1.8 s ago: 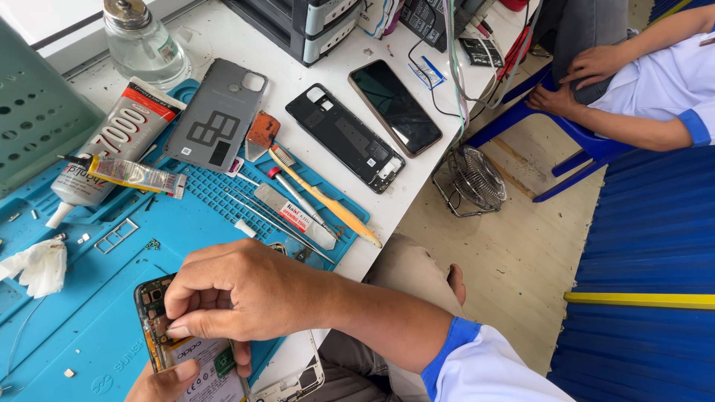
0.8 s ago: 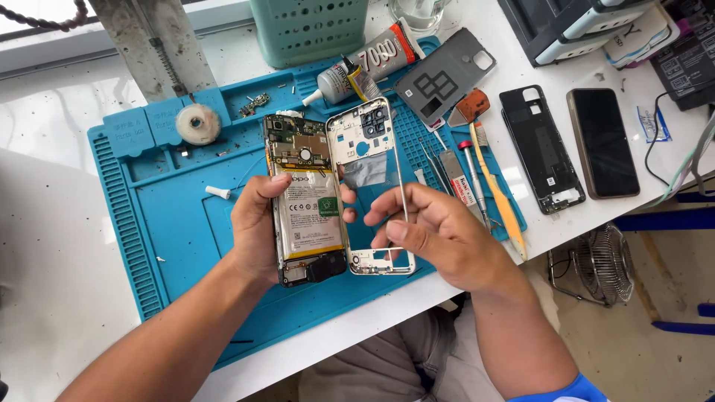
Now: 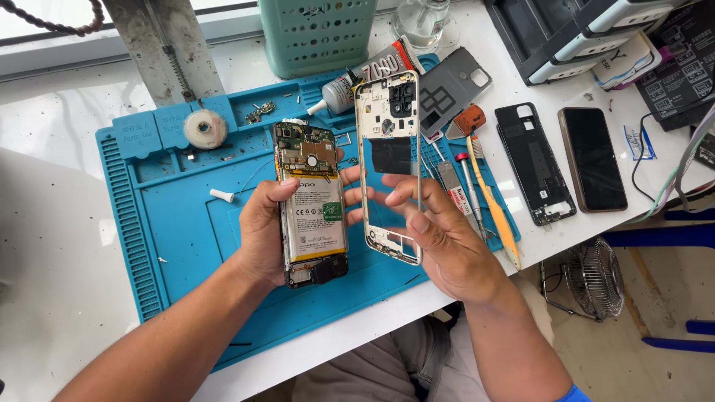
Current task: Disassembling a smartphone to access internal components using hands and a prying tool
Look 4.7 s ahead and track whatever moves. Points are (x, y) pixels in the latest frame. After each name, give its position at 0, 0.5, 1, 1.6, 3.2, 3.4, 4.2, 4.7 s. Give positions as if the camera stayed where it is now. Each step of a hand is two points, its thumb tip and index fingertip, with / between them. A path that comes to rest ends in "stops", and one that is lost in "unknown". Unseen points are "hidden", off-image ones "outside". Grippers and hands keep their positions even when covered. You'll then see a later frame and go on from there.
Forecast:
opened smartphone body with battery: (311, 203) (304, 201) (301, 200) (310, 207) hidden (300, 213) (306, 223) (304, 214)
white phone midframe: (390, 168) (391, 174) (335, 189) (315, 203) (307, 202) (304, 208) (315, 220) (309, 211)
left hand: (291, 183)/(343, 155) (290, 185)/(330, 152) (260, 161)/(334, 176) (290, 177)/(341, 170) unknown
right hand: (414, 218)/(395, 205) (400, 236)/(384, 222) (327, 242)/(350, 218) (296, 262)/(337, 206) (337, 242)/(346, 210) (330, 263)/(348, 207) (308, 274)/(350, 208) (301, 285)/(348, 212)

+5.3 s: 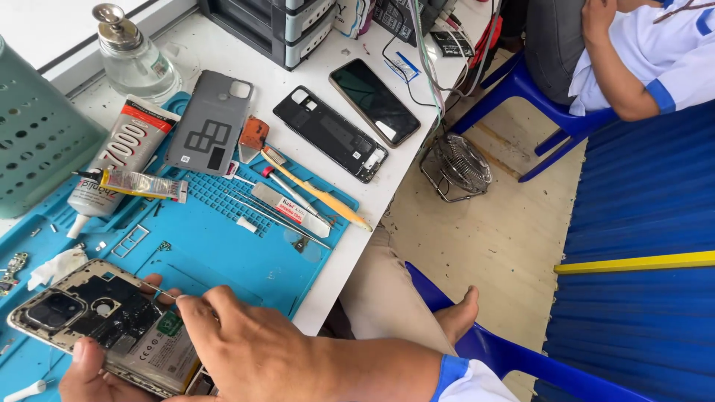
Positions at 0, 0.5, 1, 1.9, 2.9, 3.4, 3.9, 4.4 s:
opened smartphone body with battery: (125, 333) (129, 336) (123, 322) (91, 346) (113, 343) (104, 349) (71, 348) (109, 344)
white phone midframe: (121, 332) (124, 335) (118, 324) (88, 345) (111, 341) (101, 348) (67, 348) (106, 342)
left hand: (87, 343)/(121, 279) (89, 345)/(148, 282) (76, 325)/(132, 275) (38, 371)/(76, 300) (45, 355)/(134, 274) (25, 361)/(117, 276) outside/(87, 278) (28, 353)/(110, 287)
right hand: (171, 401)/(180, 299) (175, 397)/(174, 299) outside/(178, 296) outside/(142, 371) (575, 62)/(623, 12) (368, 225)/(367, 201) (309, 282)/(302, 265) outside/(190, 356)

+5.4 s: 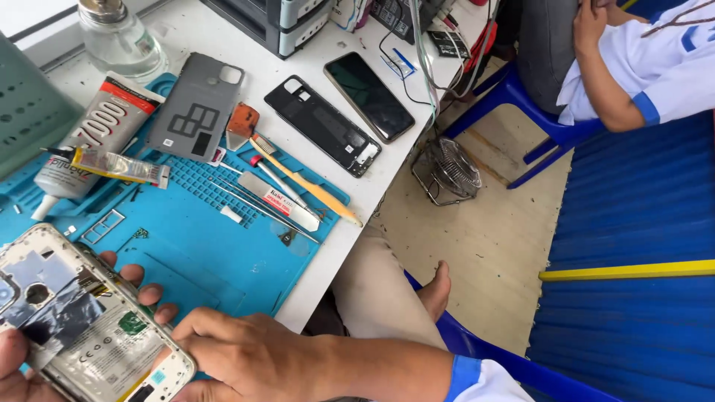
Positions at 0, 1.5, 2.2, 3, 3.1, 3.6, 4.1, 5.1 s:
opened smartphone body with battery: (87, 326) (86, 328) (73, 315) (81, 321) (78, 328) (61, 336) (70, 333) (60, 328)
white phone midframe: (85, 324) (91, 325) (73, 314) (77, 320) (72, 328) (76, 326) (84, 323) (58, 329)
left hand: (18, 333)/(103, 261) (13, 334)/(114, 277) (6, 323)/(96, 249) outside/(93, 255) outside/(85, 259) outside/(71, 276) outside/(77, 274) outside/(61, 263)
right hand: (181, 399)/(172, 357) outside/(149, 393) (185, 392)/(166, 384) (177, 398)/(167, 373) (186, 390)/(182, 372) (202, 341)/(221, 308) (197, 346)/(204, 298) (160, 379)/(154, 342)

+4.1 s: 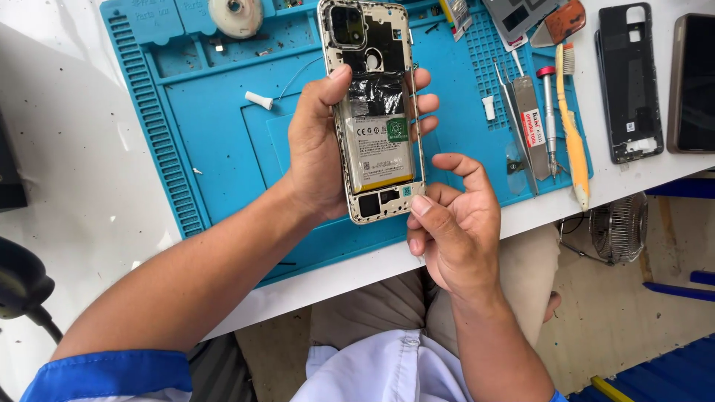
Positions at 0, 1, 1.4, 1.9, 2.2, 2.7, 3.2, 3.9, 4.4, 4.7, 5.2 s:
opened smartphone body with battery: (373, 112) (363, 101) (372, 105) (385, 119) (404, 129) (487, 178) (473, 157) (505, 149) (510, 140) (527, 142) (539, 137)
white phone midframe: (372, 112) (362, 101) (371, 105) (385, 118) (404, 127) (492, 183) (477, 160) (507, 160) (508, 160) (528, 160) (540, 141)
left hand: (341, 70)/(411, 65) (334, 63)/(400, 47) (331, 47)/(418, 42) (348, 52)/(448, 63) (375, 68)/(459, 81) (490, 212)/(494, 149) (483, 182)/(477, 164) (476, 183)/(477, 148) (468, 175)/(463, 159) (472, 184)/(477, 148) (436, 157)/(469, 130)
right hand: (418, 198)/(435, 164) (390, 200)/(381, 167) (422, 195)/(387, 186) (420, 198)/(382, 203) (433, 210)/(397, 201) (556, 175)/(493, 139) (532, 134)/(492, 135) (561, 152)/(576, 133) (590, 158)/(611, 141) (626, 149)/(641, 133) (607, 130)/(641, 115)

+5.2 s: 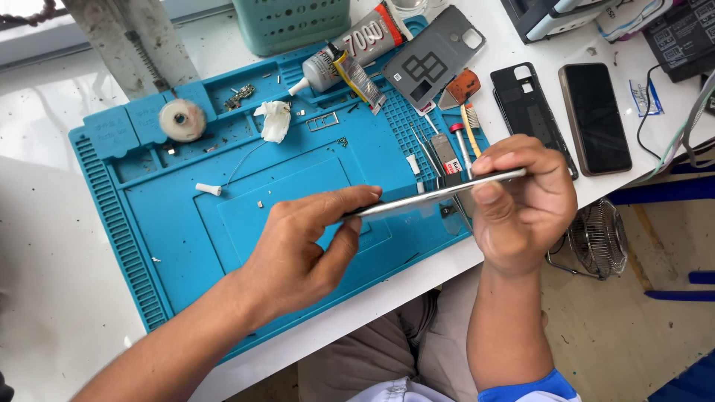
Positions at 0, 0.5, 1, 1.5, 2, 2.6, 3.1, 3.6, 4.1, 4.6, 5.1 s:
opened smartphone body with battery: (431, 194) (408, 223) (408, 237) (402, 214) (375, 218) (369, 221) (360, 219) (361, 223) stops
white phone midframe: (432, 198) (410, 235) (411, 265) (403, 217) (376, 215) (370, 220) (360, 218) (361, 222) stops
left hand: (353, 222)/(377, 195) (373, 239)/(386, 215) (368, 243)/(385, 209) (368, 237)/(377, 217) (368, 204)/(376, 243) (358, 198)/(371, 229) (348, 210)/(359, 220) (344, 216)/(358, 206) (340, 210)/(350, 197) (338, 212)/(355, 201) (338, 214)/(358, 209)
right hand: (479, 183)/(504, 166) (479, 246)/(452, 195) (478, 240)/(461, 227) (489, 212)/(452, 184) (443, 177)/(423, 187) (418, 184)/(406, 217) (414, 186)/(404, 216) (423, 178)/(412, 204) (410, 198)/(407, 225) (411, 209)/(408, 235) (404, 211)/(412, 242)

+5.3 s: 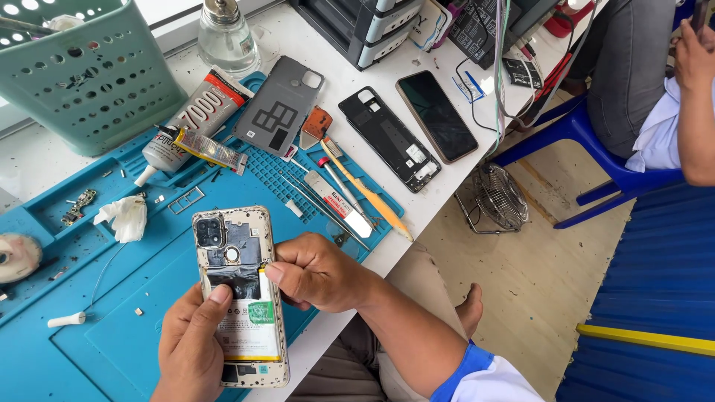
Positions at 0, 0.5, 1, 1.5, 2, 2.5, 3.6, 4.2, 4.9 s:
opened smartphone body with battery: (240, 296) (233, 291) (229, 289) (225, 288) (211, 275) (204, 281) (199, 282) (193, 280) (192, 270)
white phone midframe: (240, 295) (233, 290) (229, 288) (225, 287) (211, 274) (204, 280) (199, 281) (193, 279) (192, 268)
left hand: (223, 289)/(246, 272) (214, 284)/(239, 269) (210, 284)/(236, 268) (204, 284)/(226, 260) (196, 276)/(213, 277) (177, 270)/(202, 277) (175, 281)/(170, 270) (167, 277)/(170, 267) (175, 274)/(197, 275)
right hand: (271, 270)/(289, 292) (265, 278)/(287, 297) (262, 279)/(277, 298) (258, 287)/(283, 303) (258, 292)/(284, 310) (243, 317)/(270, 336) (249, 315)/(285, 320) (254, 324)/(291, 323) (237, 345)/(277, 360)

